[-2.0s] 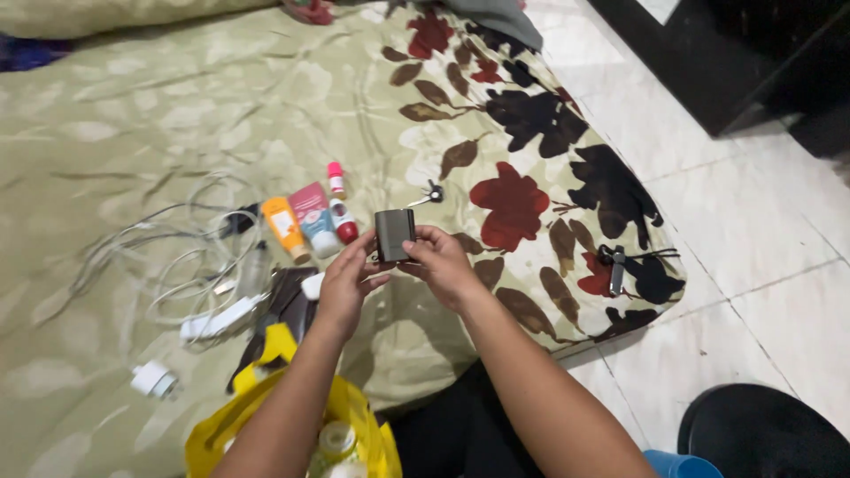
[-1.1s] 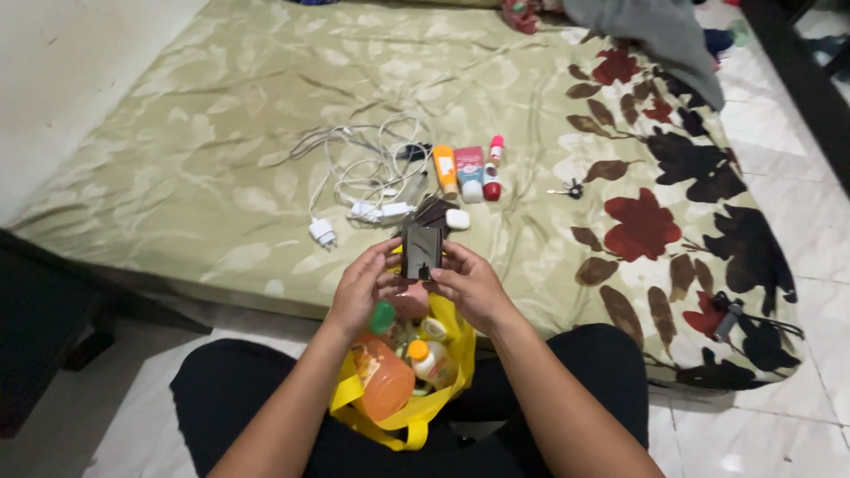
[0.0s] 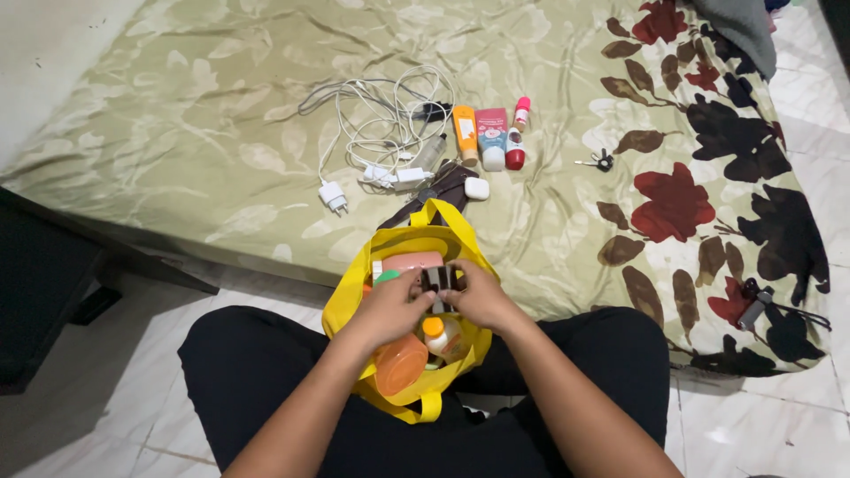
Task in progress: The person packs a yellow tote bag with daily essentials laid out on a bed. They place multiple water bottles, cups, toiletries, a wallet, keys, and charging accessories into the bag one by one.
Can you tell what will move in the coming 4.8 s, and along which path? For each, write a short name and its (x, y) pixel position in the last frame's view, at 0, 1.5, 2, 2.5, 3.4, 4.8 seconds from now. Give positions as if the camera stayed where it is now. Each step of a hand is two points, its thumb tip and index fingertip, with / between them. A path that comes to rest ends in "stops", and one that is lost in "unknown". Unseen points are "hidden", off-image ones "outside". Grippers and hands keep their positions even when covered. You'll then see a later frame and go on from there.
dark rectangular bottle: (440, 280) (432, 338) (432, 338) hidden hidden hidden
keys on a keyring: (600, 161) (600, 161) (588, 172) (565, 196) (518, 246) (474, 229)
left hand: (430, 295)/(423, 268) (498, 249)/(503, 239) (498, 255)/(502, 249) (542, 206)/(545, 201) (488, 247)/(486, 233) (402, 224)/(416, 233)
right hand: (442, 294)/(446, 267) (591, 208)/(603, 199) (584, 204)/(591, 195) (555, 207)/(560, 198) (520, 258)/(522, 261) (516, 223)/(507, 233)

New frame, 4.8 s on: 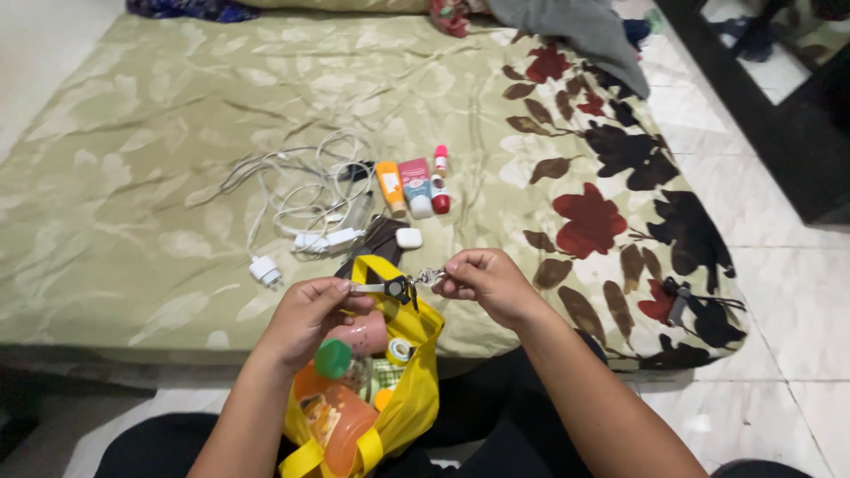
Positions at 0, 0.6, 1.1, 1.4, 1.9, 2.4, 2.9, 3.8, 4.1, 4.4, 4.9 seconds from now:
keys on a keyring: (398, 285) (380, 347) (384, 364) hidden hidden hidden hidden hidden hidden hidden hidden
white deodorant with red cap: (440, 194) (440, 194) (440, 194) (440, 194) (440, 194) (440, 194) (438, 195) (393, 242) (379, 263) (349, 275) (334, 298)
left hand: (342, 284)/(359, 290) (345, 335)/(350, 345) (348, 366)/(336, 362) (358, 351)/(349, 353) (392, 302)/(394, 299) (381, 313)/(388, 310) (365, 302)/(379, 298) (355, 256)/(358, 233) (343, 271)/(347, 250) (314, 285)/(319, 260) (307, 306)/(311, 281)
right hand: (452, 263)/(447, 274) (414, 323)/(415, 335) (397, 355)/(405, 351) (407, 337)/(410, 334) (465, 264)/(469, 258) (449, 227)/(469, 205) (447, 225)/(462, 203) (411, 274)/(412, 234) (407, 280)/(405, 238) (389, 279)/(382, 241) (378, 296)/(369, 264)

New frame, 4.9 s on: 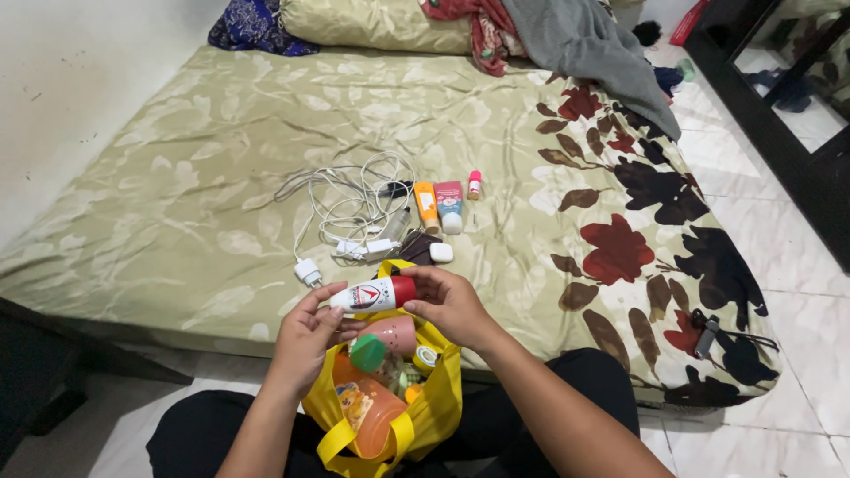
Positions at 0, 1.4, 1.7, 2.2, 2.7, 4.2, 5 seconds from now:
white deodorant with red cap: (373, 295) (410, 376) stops
pink and blue tube: (449, 206) (449, 206) (449, 206) (449, 206) (448, 210) (427, 209) (425, 213)
left hand: (341, 309)/(346, 286) (390, 388)/(390, 367) (412, 344)/(408, 338) (445, 282)/(438, 259) (449, 253)/(444, 242) (414, 258)/(413, 242) (413, 273)/(407, 248)
right hand: (407, 305)/(402, 274) (434, 377)/(426, 360) (448, 306)/(449, 298) (462, 266)/(468, 254) (456, 242)/(456, 238) (431, 268)/(434, 250) (433, 286)/(432, 255)

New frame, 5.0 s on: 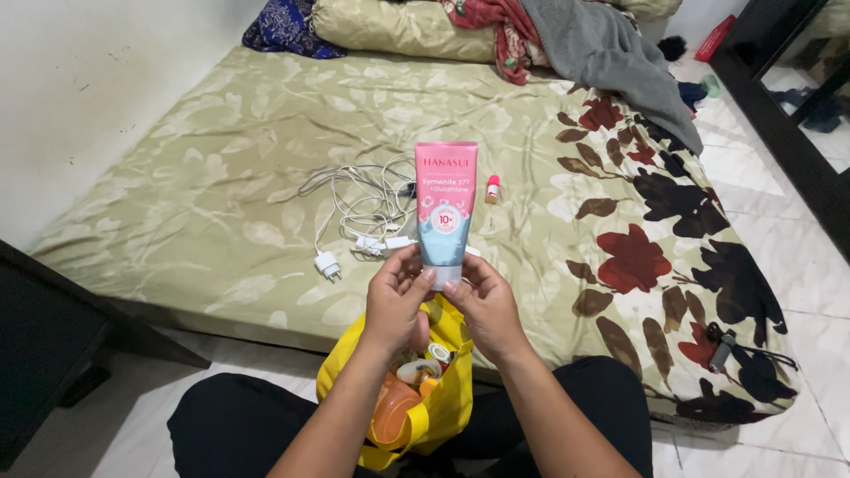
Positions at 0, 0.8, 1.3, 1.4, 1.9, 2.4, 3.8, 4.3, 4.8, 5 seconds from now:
pink and blue tube: (445, 211) (418, 265) (419, 314) (421, 325) stops
small bottle with pink cap: (493, 190) (493, 190) (493, 190) (493, 190) (493, 190) (493, 190) (494, 192) (487, 204) (479, 220) (461, 232)
left hand: (429, 271)/(424, 246) (422, 321)/(413, 298) (409, 318)/(398, 302) (404, 315)/(392, 299) (411, 304)/(405, 287) (449, 282)/(446, 269) (467, 212)/(487, 222) (440, 225)/(473, 231) (417, 243)/(457, 244) (397, 255)/(441, 253)
right hand: (448, 284)/(448, 255) (430, 317)/(436, 282) (437, 359)/(432, 311) (437, 363)/(431, 320) (437, 332)/(429, 301) (475, 284)/(476, 271) (492, 220)/(490, 226) (487, 240)/(481, 237) (484, 253)/(467, 247) (469, 264)/(451, 257)

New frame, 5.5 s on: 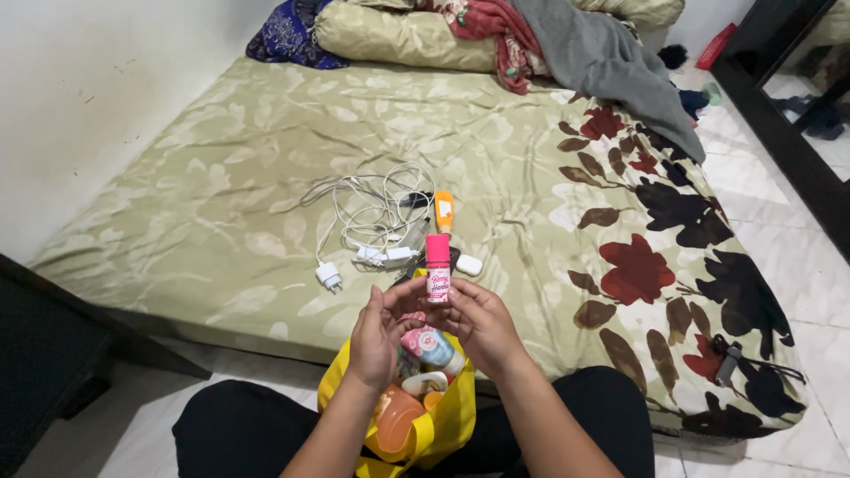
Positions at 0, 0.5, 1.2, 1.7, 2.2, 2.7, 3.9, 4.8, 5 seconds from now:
small bottle with pink cap: (437, 271) (422, 306) (427, 358) (455, 364) stops
yellow tote bag: (398, 392) (398, 392) (398, 392) (407, 385) (415, 375) stops
left hand: (372, 287)/(424, 280) (383, 306)/(412, 306) (386, 324)/(393, 320) (370, 358)/(374, 337) (362, 351)/(366, 318) (356, 360)/(362, 326) (417, 268)/(419, 257) (445, 252)/(446, 251) (441, 247)/(443, 246)
right hand: (453, 291)/(435, 284) (437, 319)/(422, 315) (441, 367)/(441, 348) (475, 366)/(492, 338) (493, 348)/(490, 315) (503, 342)/(498, 313) (469, 262)/(478, 254) (449, 250)/(449, 253) (448, 248)/(448, 244)

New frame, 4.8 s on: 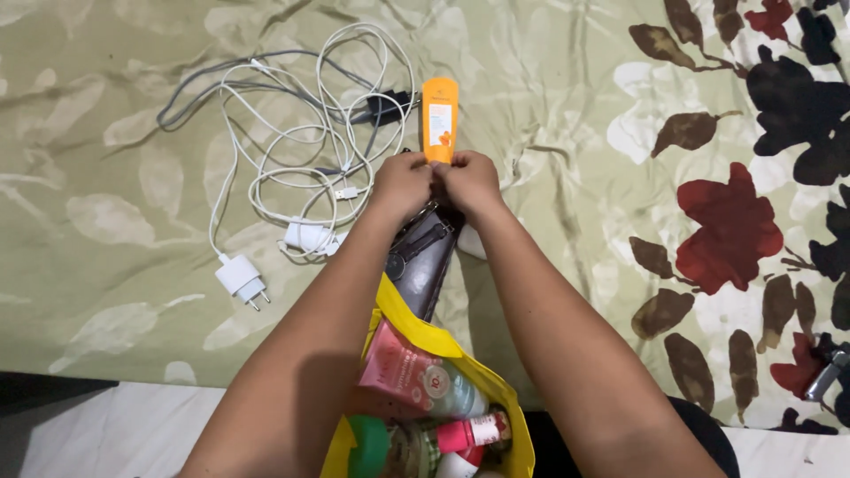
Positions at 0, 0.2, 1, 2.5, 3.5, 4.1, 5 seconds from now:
orange tube: (440, 122) (437, 109) (401, 183) (402, 334) (417, 387) (433, 425) (433, 425)
left hand: (430, 167)/(431, 162) (425, 161)/(427, 155) (381, 214)/(388, 190) (388, 311)/(388, 276) (428, 387)/(409, 375) (412, 310)/(409, 296) (449, 236)/(451, 218)
right hand: (435, 163)/(435, 165) (436, 166)/(434, 156) (399, 239)/(397, 203) (405, 338)/(402, 287) (430, 370)/(424, 335) (462, 272)/(458, 244) (471, 240)/(488, 211)

